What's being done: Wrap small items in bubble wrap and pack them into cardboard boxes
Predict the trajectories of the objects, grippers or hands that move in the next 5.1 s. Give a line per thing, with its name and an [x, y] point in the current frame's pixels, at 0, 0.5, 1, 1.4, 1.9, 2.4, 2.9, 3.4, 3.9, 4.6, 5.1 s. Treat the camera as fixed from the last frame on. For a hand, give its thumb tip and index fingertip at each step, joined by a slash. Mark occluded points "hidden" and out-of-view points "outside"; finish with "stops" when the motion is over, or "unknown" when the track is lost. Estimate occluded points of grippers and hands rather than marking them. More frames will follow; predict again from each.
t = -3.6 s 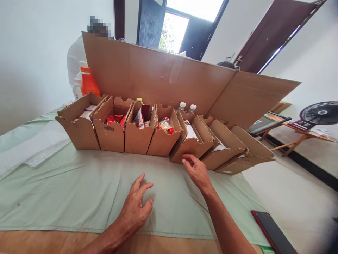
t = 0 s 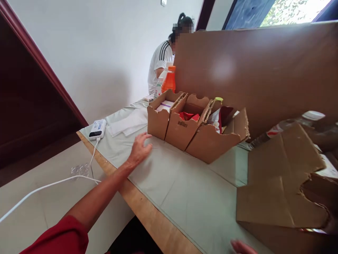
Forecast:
short bubble wrap sheet: [136, 119] [134, 120] [137, 142] [181, 222] [195, 202] [200, 204] [198, 204] [197, 206] [198, 202] [199, 209] outside
left hand: [149, 145]/[153, 136] [135, 132]/[135, 128] [135, 143]/[139, 141] [166, 202]/[172, 196] [178, 212]/[180, 203] [171, 213]/[176, 197] [174, 203]/[181, 190] [176, 215]/[186, 217] [186, 207]/[189, 196] [179, 209]/[176, 187] [200, 233]/[203, 208]

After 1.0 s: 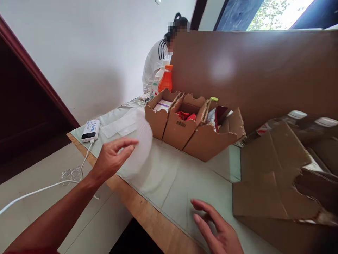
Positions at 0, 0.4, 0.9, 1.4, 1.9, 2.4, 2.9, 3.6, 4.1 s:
short bubble wrap sheet: [137, 145] [185, 225] [196, 202] [201, 203] [199, 204] [198, 206] [199, 201] [200, 208] outside
left hand: [134, 145]/[138, 143] [169, 205]/[174, 198] [180, 213]/[181, 203] [173, 215]/[177, 197] [175, 203]/[181, 190] [178, 216]/[188, 217] [187, 207]/[189, 196] [181, 210]/[176, 187] [203, 232]/[204, 207]
right hand: [195, 214]/[191, 203] [196, 199]/[188, 184] [209, 207]/[207, 186] [200, 228]/[192, 214] [206, 238]/[202, 221] [203, 229]/[195, 222] [202, 225]/[196, 217] [205, 220]/[201, 210] outside/[218, 245]

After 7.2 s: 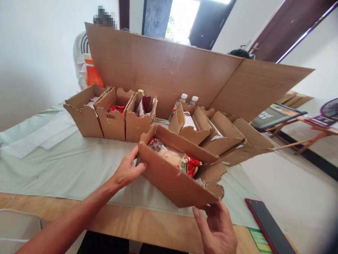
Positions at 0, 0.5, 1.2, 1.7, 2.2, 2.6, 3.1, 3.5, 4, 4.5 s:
cardboard box with red and clear snack bag: [177, 168] [179, 157] [164, 130] [164, 121] [164, 116] stops
cardboard box with maroon and white pouch: [140, 119] [140, 119] [140, 119] [140, 119] [140, 119] [140, 119] [143, 119] [133, 142] [133, 166] [171, 177]
left hand: [145, 163]/[149, 148] [157, 166]/[155, 150] [145, 154]/[143, 144] [151, 160]/[147, 143] [149, 157]/[146, 145] [146, 155]/[142, 145] [136, 148]/[133, 143] [101, 192]/[97, 176] [102, 215]/[91, 190] [136, 183]/[135, 159]
right hand: [197, 207]/[209, 193] [184, 184]/[187, 180] [166, 155]/[170, 162] [153, 153]/[155, 141] [150, 153]/[148, 142] [150, 149]/[148, 141] [149, 120]/[147, 119] [131, 172]/[123, 169] [162, 140]/[154, 140] [189, 188]/[188, 180]

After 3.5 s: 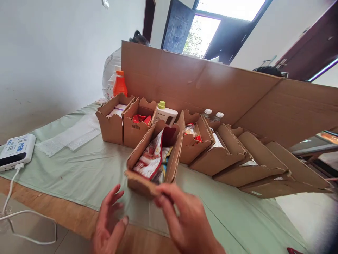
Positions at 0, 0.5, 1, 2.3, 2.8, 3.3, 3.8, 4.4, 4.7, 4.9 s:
cardboard box with maroon and white pouch: [156, 157] [148, 180] [189, 199] [210, 178] [202, 161] stops
long bubble wrap strip: [62, 140] [62, 140] [62, 140] [62, 140] [62, 140] [62, 140] [62, 140] [56, 142] [72, 169] [70, 179]
partly rolled bubble wrap piece: hidden hidden hidden hidden hidden [98, 118] [98, 118] [74, 132] [88, 148] [85, 148]
left hand: [122, 209]/[117, 188] [121, 238]/[110, 204] [155, 204]/[156, 176] [165, 191]/[170, 171] [166, 204]/[167, 177] [108, 189]/[116, 179] [111, 193]/[117, 181] [101, 181]/[103, 167] [88, 175]/[94, 167] [82, 183]/[86, 171]
right hand: [162, 197]/[153, 192] [187, 159]/[175, 156] [218, 222]/[213, 209] [219, 201]/[220, 200] unknown

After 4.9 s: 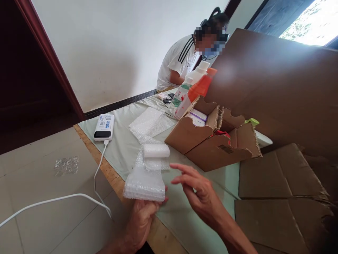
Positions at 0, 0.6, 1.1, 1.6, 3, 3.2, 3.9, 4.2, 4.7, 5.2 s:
cardboard box with maroon and white pouch: [285, 226] [285, 226] [285, 226] [285, 226] [285, 226] [285, 226] [285, 226] [282, 244] outside outside
long bubble wrap strip: [145, 185] [141, 172] [151, 127] [127, 171] outside outside outside outside outside outside
partly rolled bubble wrap piece: [156, 152] [181, 160] [188, 185] [165, 151] [161, 137] stops
left hand: [160, 200]/[157, 180] [140, 174]/[137, 165] [151, 126]/[152, 123] [129, 183]/[119, 166] outside outside outside/[268, 229] outside/[284, 246] outside/[228, 237] [197, 239]/[192, 217]
right hand: [182, 180]/[168, 183] [189, 162]/[184, 158] [206, 188]/[197, 183] [176, 151]/[174, 142] outside/[203, 224] outside outside outside outside outside

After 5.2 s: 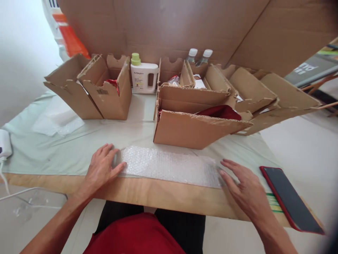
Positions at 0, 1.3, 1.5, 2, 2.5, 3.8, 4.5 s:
long bubble wrap strip: [169, 167] [137, 150] [138, 149] [136, 147] [136, 150] [136, 162] [134, 171]
left hand: [122, 161]/[119, 152] [127, 167]/[131, 156] [128, 162]/[129, 146] [125, 158]/[128, 144] [132, 175]/[135, 162] [129, 170]/[134, 158] [130, 169]/[125, 151]
right hand: [219, 171]/[218, 163] [164, 168]/[161, 155] [158, 178]/[153, 168] [154, 169]/[145, 163] [150, 168]/[143, 169] [145, 168]/[140, 161] [143, 174]/[139, 169]

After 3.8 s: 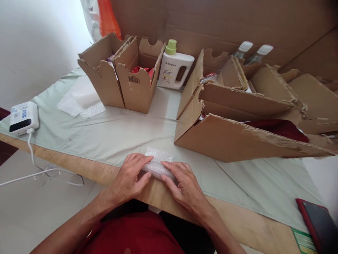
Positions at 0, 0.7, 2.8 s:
long bubble wrap strip: [158, 164] [155, 174] [252, 134]
left hand: [148, 170]/[155, 159] [151, 171]/[144, 149] unknown
right hand: [166, 172]/[160, 163] [166, 180]/[160, 173] [278, 124]/[291, 140]

